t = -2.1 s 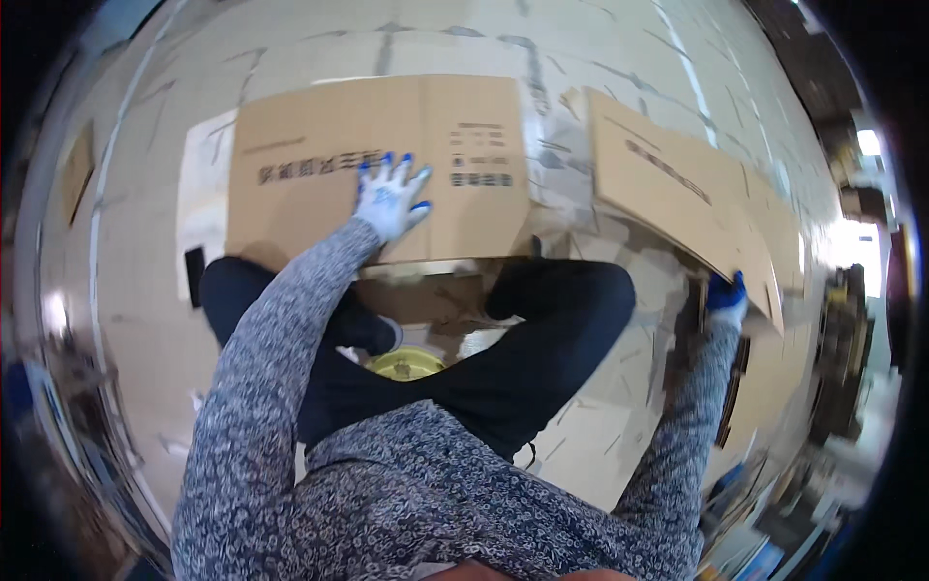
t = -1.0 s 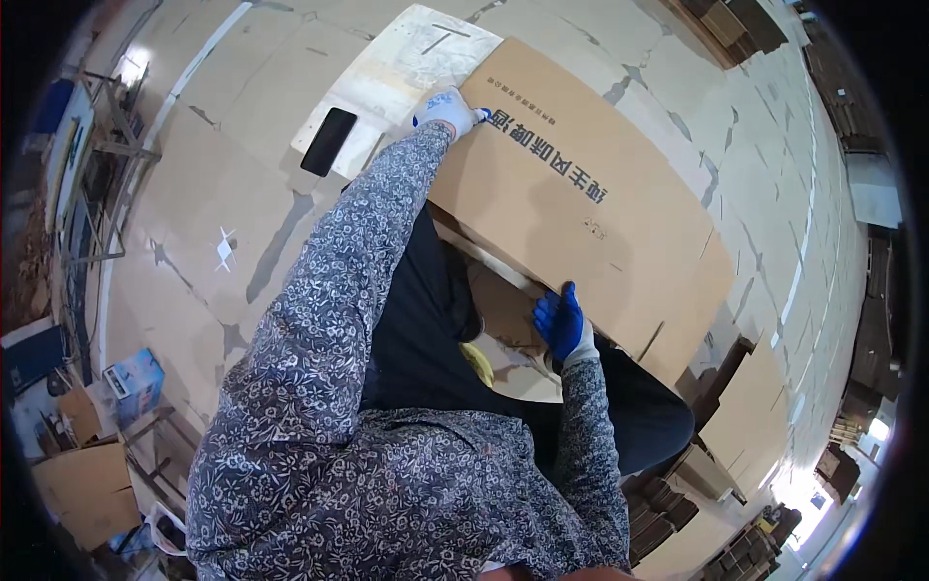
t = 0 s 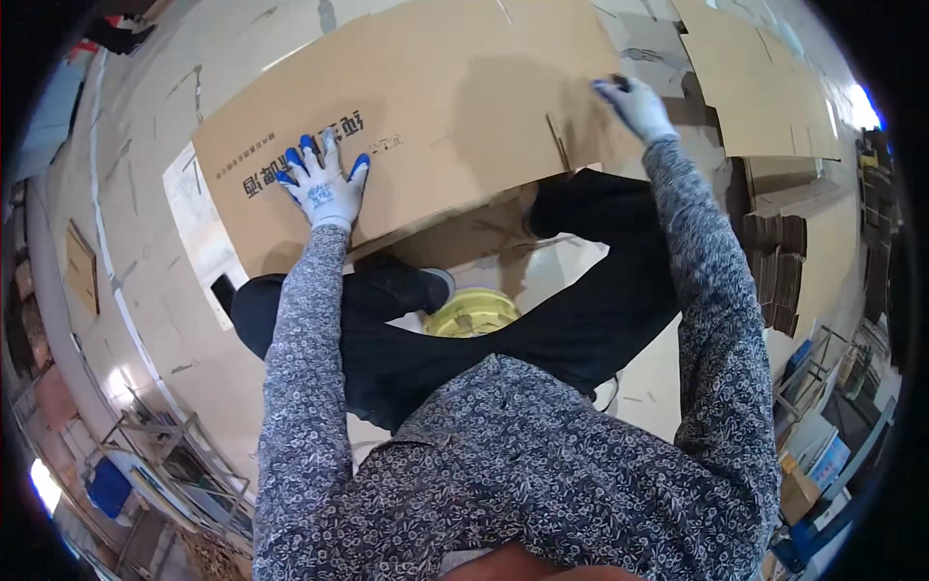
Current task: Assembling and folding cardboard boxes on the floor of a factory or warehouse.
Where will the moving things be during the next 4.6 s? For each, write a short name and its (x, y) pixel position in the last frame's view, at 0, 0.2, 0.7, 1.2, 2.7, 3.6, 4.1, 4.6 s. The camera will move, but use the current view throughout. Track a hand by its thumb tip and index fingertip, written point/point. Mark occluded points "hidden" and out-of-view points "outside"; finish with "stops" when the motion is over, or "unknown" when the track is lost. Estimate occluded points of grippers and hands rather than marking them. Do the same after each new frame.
printed flat cardboard box blank: (414, 116) (418, 116) (379, 126) (375, 130) (380, 138) (374, 141) (372, 134) (366, 129)
right hand: (592, 96)/(602, 94) (627, 120)/(651, 122) (512, 179)/(525, 121) (490, 150)/(504, 100) (499, 119)/(544, 73) stops

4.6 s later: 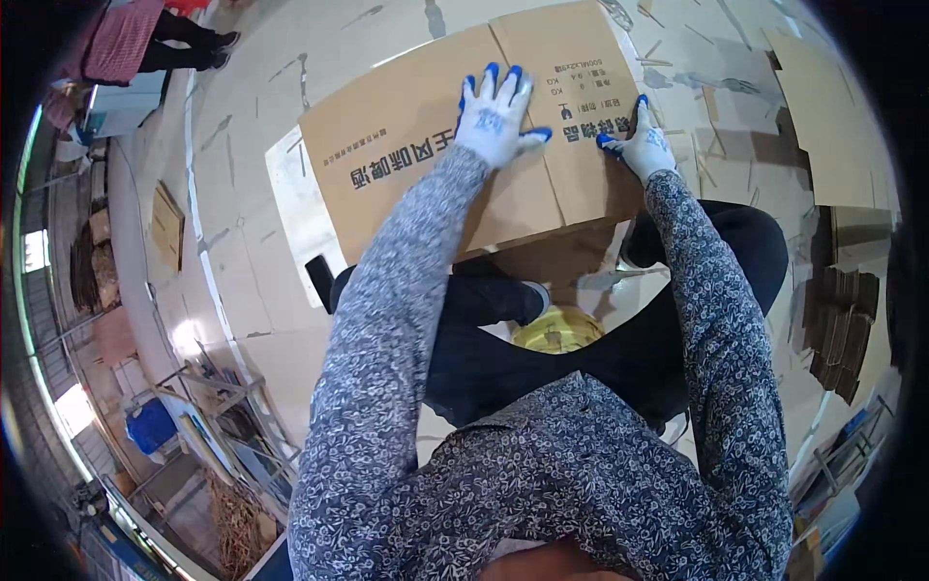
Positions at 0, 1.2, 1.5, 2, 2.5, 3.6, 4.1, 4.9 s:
printed flat cardboard box blank: (832, 123) (832, 123) (832, 123) (852, 135) hidden (751, 77) (683, 83) (693, 94)
left hand: (538, 130)/(520, 76) (530, 142)/(506, 98) (516, 147)/(501, 105) (514, 150)/(504, 106) (517, 147)/(502, 104) (512, 113)/(479, 81) (378, 129)/(324, 145) (368, 144)/(339, 172)
right hand: (606, 140)/(645, 102) (591, 129)/(631, 88) (622, 108)/(644, 80) (790, 190)/(816, 174) unknown

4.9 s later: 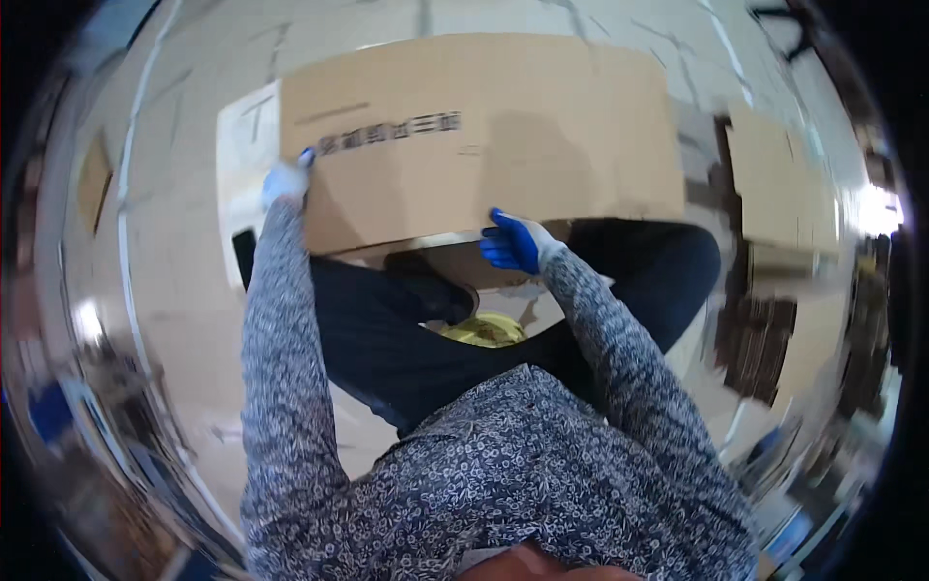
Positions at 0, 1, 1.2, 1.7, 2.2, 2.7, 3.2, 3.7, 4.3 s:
printed flat cardboard box blank: (486, 138) (498, 136) (500, 135) (497, 144) (495, 149) (465, 137) (457, 146) (451, 156) (451, 137)
left hand: (307, 153)/(285, 167) (309, 151)/(285, 158) (312, 150)/(282, 148) (446, 152)/(421, 114) unknown
right hand: (492, 206)/(482, 232) (512, 228)/(520, 183) (513, 226)/(520, 181) (536, 203)/(538, 167) (698, 190)/(698, 185) (527, 201)/(547, 160) (539, 177)/(540, 132) (527, 169)/(534, 126) (526, 178)/(532, 128)

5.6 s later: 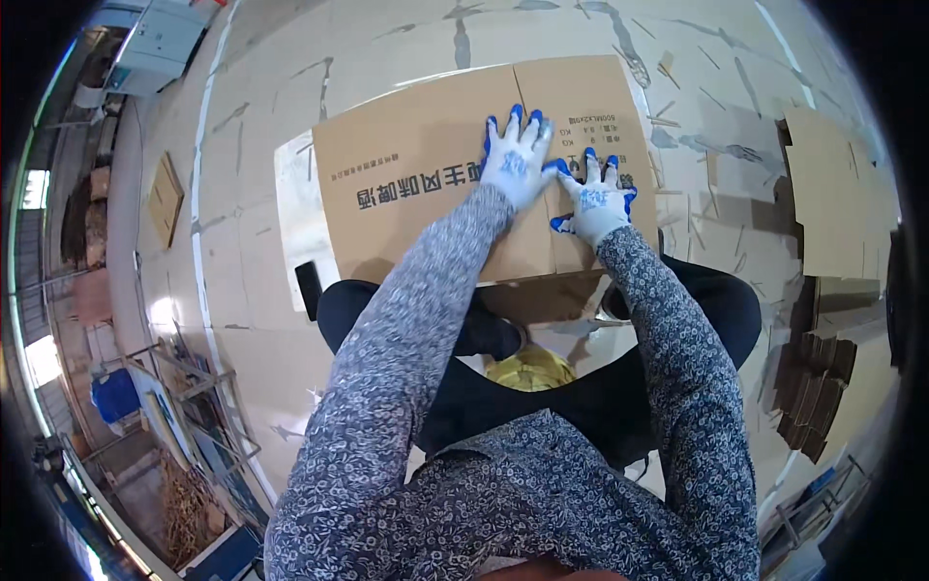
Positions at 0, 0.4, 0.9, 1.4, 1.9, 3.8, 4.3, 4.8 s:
printed flat cardboard box blank: (842, 200) (842, 200) (842, 200) (842, 200) (842, 200) (842, 200) (842, 200) (880, 257)
left hand: (552, 171)/(545, 124) (550, 156)/(543, 114) (547, 162)/(539, 119) (539, 217)/(544, 172) (537, 153)/(527, 111) (362, 187)/(329, 184) (407, 206)/(377, 171) (387, 197)/(359, 169)

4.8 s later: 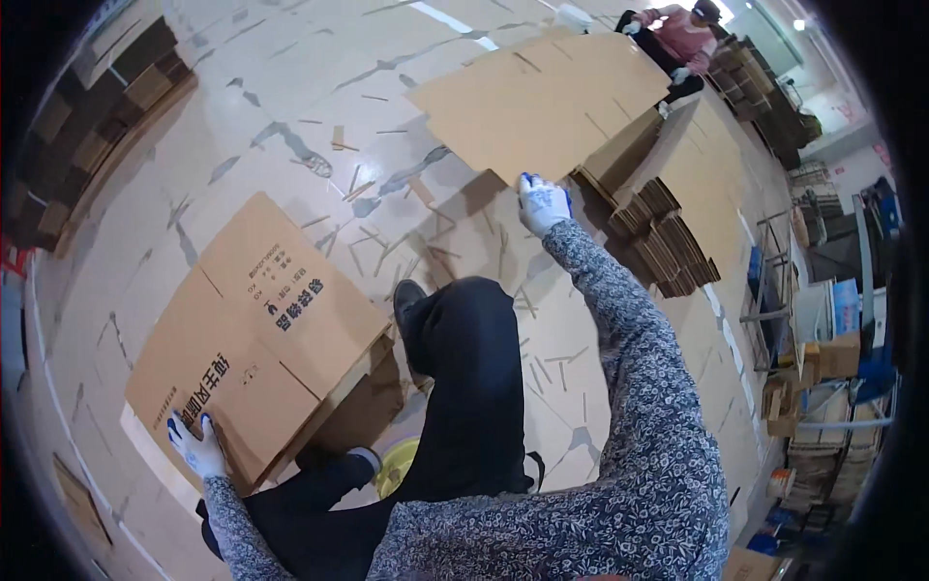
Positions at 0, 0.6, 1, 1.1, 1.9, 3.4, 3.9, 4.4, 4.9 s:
printed flat cardboard box blank: (544, 102) (529, 127) (519, 145) (525, 140) (190, 386) (309, 304) (309, 264) (253, 316) (260, 338)
left hand: (202, 420)/(171, 412) (193, 434)/(165, 432) (195, 447)/(165, 441) (196, 447)/(166, 442) (184, 402)/(181, 382) (259, 351)/(215, 332) unknown
right hand: (521, 201)/(524, 178) (631, 142)/(650, 141) (569, 187)/(569, 189) (580, 180)/(576, 179) (387, 282)/(374, 273) (344, 341)/(360, 372) (492, 171)/(502, 155) (383, 320)/(356, 269) (366, 209)/(377, 172)

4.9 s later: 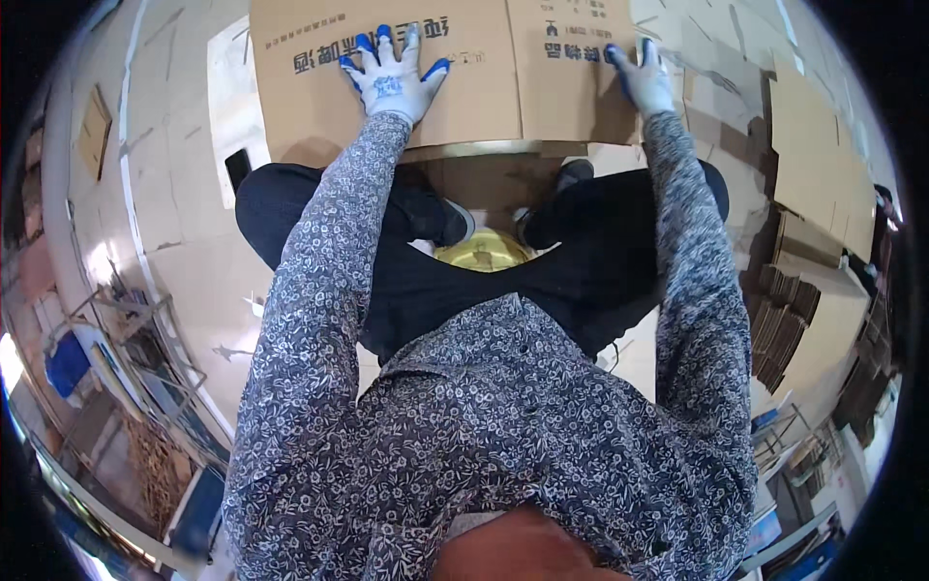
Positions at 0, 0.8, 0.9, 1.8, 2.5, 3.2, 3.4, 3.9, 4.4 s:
left hand: (440, 67)/(410, 26) (446, 74)/(416, 32) (444, 72)/(414, 29) (268, 56)/(267, 63) (281, 54)/(254, 58) (289, 54)/(258, 55) (344, 26)/(316, 5) (520, 29)/outside (519, 97)/(524, 54)
right hand: (602, 50)/(632, 37) (595, 37)/(630, 33) (594, 33)/(635, 27) (590, 38)/(641, 31) (584, 36)/(639, 29) (545, 53)/(575, 9) (546, 53)/(577, 9) (537, 81)/(559, 21) (533, 143)/(540, 65)

